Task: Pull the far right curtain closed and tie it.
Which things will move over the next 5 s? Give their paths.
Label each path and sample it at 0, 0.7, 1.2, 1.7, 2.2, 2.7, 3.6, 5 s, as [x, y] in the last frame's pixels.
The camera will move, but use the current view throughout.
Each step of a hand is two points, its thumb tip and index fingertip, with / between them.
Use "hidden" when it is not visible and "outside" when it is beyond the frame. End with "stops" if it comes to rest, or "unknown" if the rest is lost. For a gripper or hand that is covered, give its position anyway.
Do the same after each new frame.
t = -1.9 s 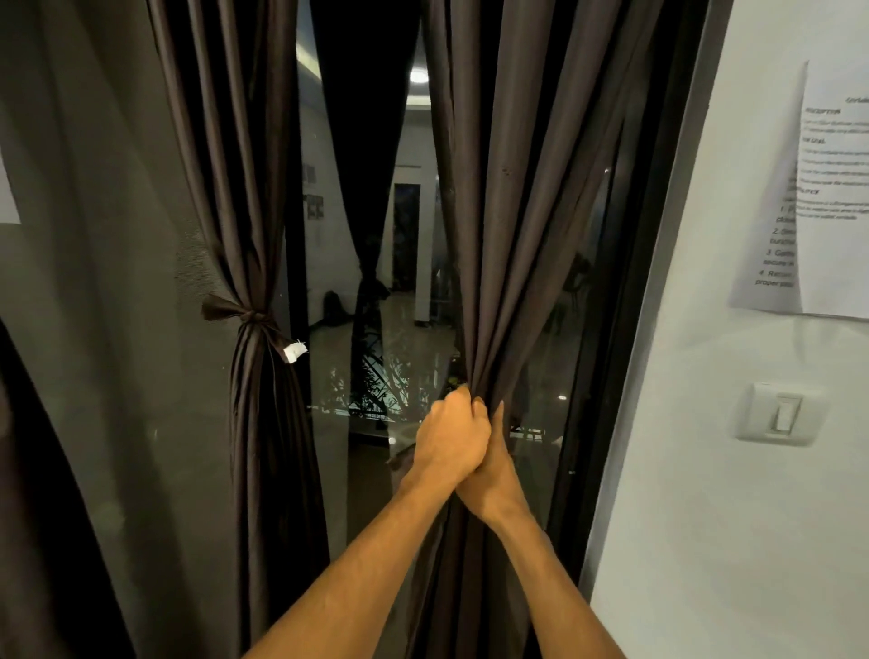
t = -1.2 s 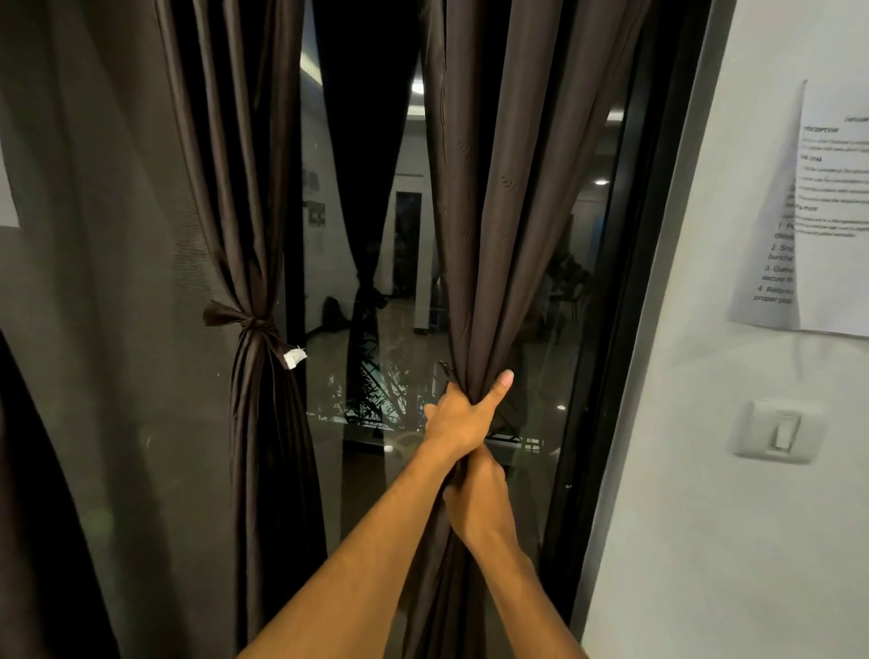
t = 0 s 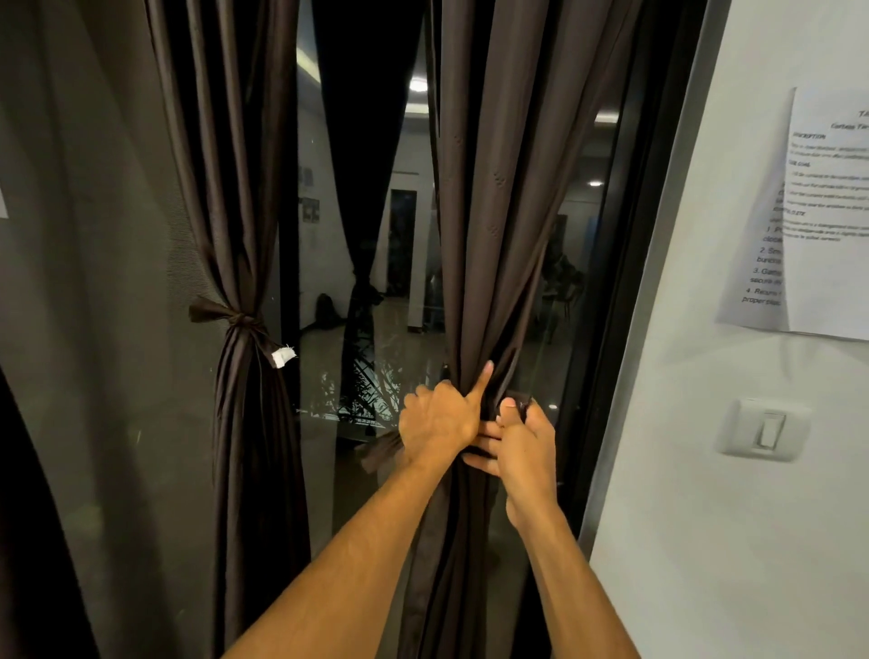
dark brown curtain: [485, 326] [484, 329] [491, 328] [490, 331] [489, 337] [486, 348] [494, 345] [479, 358]
brown fabric curtain tie: [384, 450] [473, 406] [483, 407] [487, 418] [486, 422] [482, 416] [482, 423] [480, 411]
left hand: [491, 364]/[449, 397] [474, 409]/[488, 414] [486, 400]/[488, 435] [492, 401]/[493, 429] [490, 425]/[495, 431] [493, 431]/[485, 439] [485, 436]/[481, 424] [446, 415]/[450, 410]
right hand: [505, 402]/[495, 400] [500, 431]/[492, 436] [503, 432]/[494, 429] [490, 439]/[480, 435] [510, 432]/[527, 433] [505, 414]/[486, 400] [493, 437]/[493, 426] [522, 447]/[520, 440]

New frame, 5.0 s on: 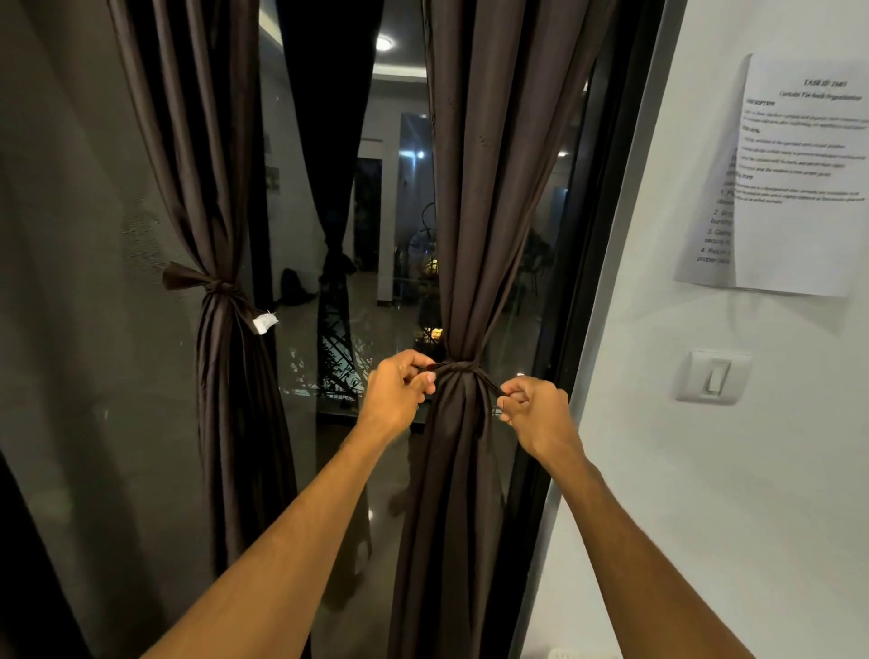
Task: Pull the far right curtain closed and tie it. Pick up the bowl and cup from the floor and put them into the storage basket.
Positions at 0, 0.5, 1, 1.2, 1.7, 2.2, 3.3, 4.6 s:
dark brown curtain: [471, 306] [531, 654] stops
left hand: [430, 374]/[433, 369] [400, 453]/[408, 443] [326, 629]/[340, 618] outside outside outside outside outside
right hand: [501, 400]/[499, 395] [482, 460]/[482, 475] [426, 603]/[431, 616] [395, 653]/outside outside outside outside outside

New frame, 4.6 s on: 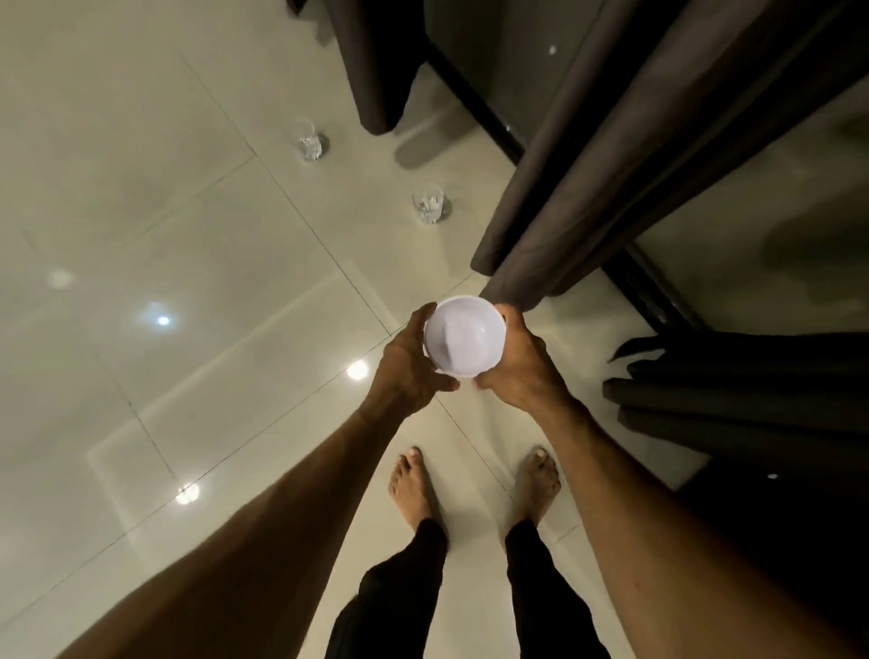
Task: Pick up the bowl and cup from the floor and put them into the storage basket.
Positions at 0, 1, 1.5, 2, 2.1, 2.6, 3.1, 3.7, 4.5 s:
small white bowl: [464, 336] outside outside outside outside outside outside stops
left hand: [467, 380]/[440, 312] outside outside outside outside outside outside outside outside
right hand: [462, 371]/[488, 311] outside outside outside outside outside outside outside outside

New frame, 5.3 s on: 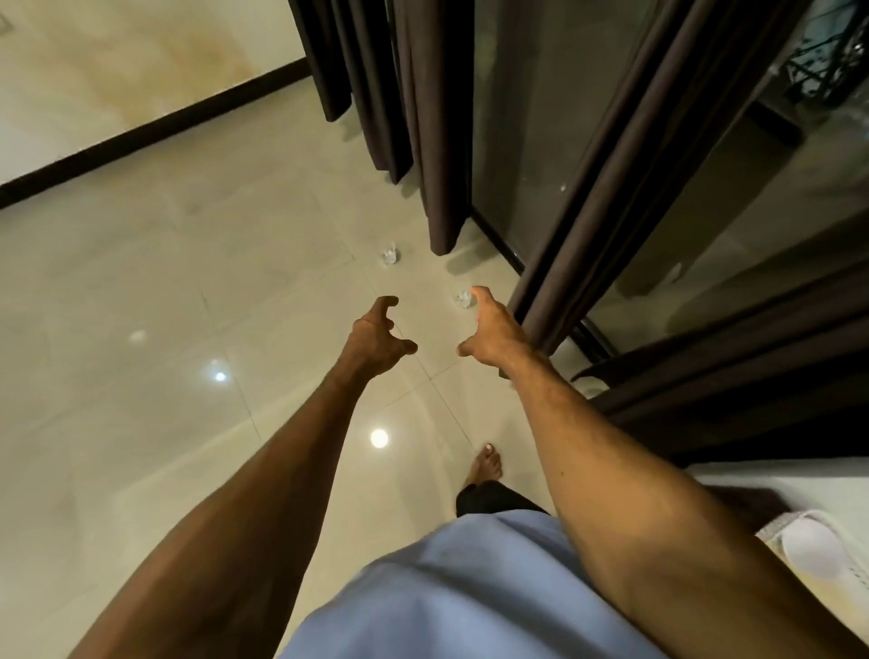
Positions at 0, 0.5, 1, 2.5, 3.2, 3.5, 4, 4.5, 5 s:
clear cut-glass cup: [464, 299] [464, 299] [464, 299] [459, 287] [466, 229] [493, 261] [613, 386] [764, 546] outside
left hand: [418, 347]/[395, 302] [438, 264]/[421, 230] [431, 236]/[427, 211] [456, 295]/[458, 279] [457, 245]/[465, 223] [481, 285]/[491, 256] [579, 415]/[618, 385] [714, 569]/[773, 535] outside
right hand: [462, 350]/[473, 292] [478, 267]/[489, 223] [461, 231]/[482, 203] [456, 294]/[465, 279] [453, 242]/[479, 221] [480, 282]/[511, 258] [578, 414]/[622, 388] [699, 551]/[773, 548] outside

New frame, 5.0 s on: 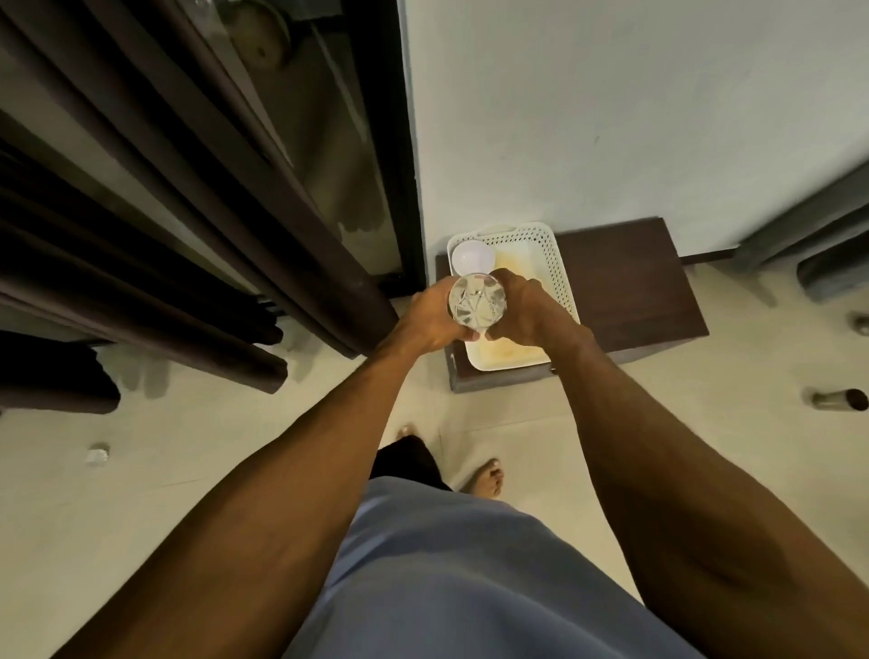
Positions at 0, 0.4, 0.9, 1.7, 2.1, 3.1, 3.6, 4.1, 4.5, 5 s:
clear cut-glass cup: [477, 300] [507, 247] [514, 235] [514, 245] [517, 246] [517, 246] hidden hidden hidden hidden
left hand: [483, 338]/[468, 286] [510, 280]/[494, 243] [514, 261]/[498, 233] [514, 266]/[496, 240] [508, 272]/[489, 236] [377, 343]/[331, 324] [132, 551]/[77, 558] outside outside outside
right hand: [485, 339]/[489, 288] [508, 284]/[514, 244] [518, 266]/[515, 238] [516, 269]/[516, 241] [523, 273]/[526, 235] [386, 341]/[362, 291] [146, 534]/[96, 492] outside outside outside

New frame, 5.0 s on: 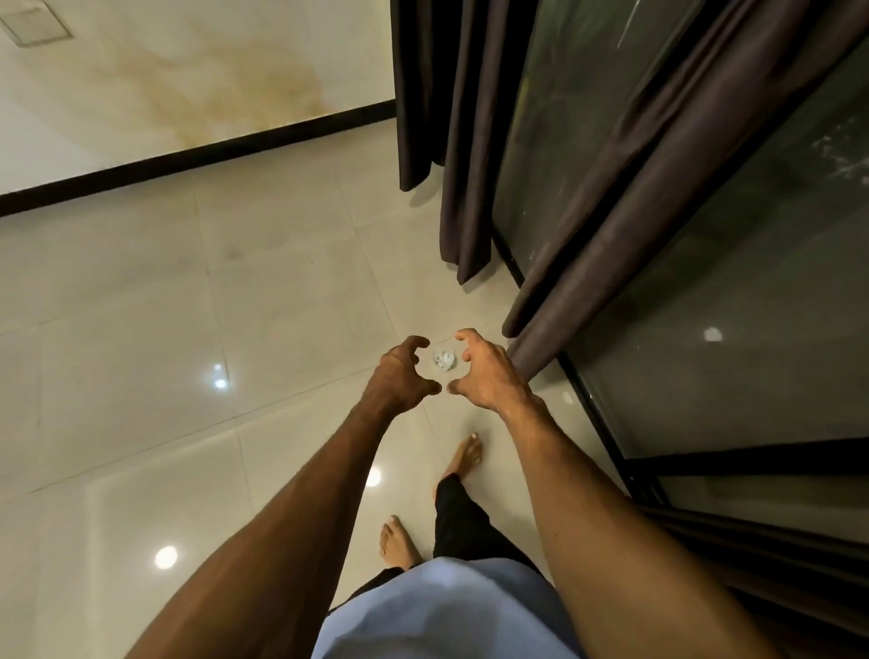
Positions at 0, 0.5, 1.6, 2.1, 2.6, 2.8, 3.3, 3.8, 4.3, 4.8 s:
clear cut-glass cup: [445, 359] [445, 359] [445, 359] [441, 362] [442, 358] [443, 338] [448, 284] [497, 293] [612, 436] [654, 623]
left hand: [440, 386]/[426, 343] [439, 322]/[426, 291] [430, 363]/[427, 336] [435, 371]/[437, 345] [441, 364]/[441, 342] [441, 346]/[441, 323] [436, 297]/[446, 270] [470, 310]/[496, 278] [575, 466]/[624, 439] [600, 654]/[672, 634]
right hand: [451, 386]/[461, 332] [455, 318]/[461, 284] [454, 362]/[456, 336] [443, 369]/[446, 343] [439, 364]/[446, 344] [440, 348]/[448, 327] [430, 287]/[451, 267] [473, 311]/[506, 275] [581, 469]/[629, 437] outside/[673, 649]

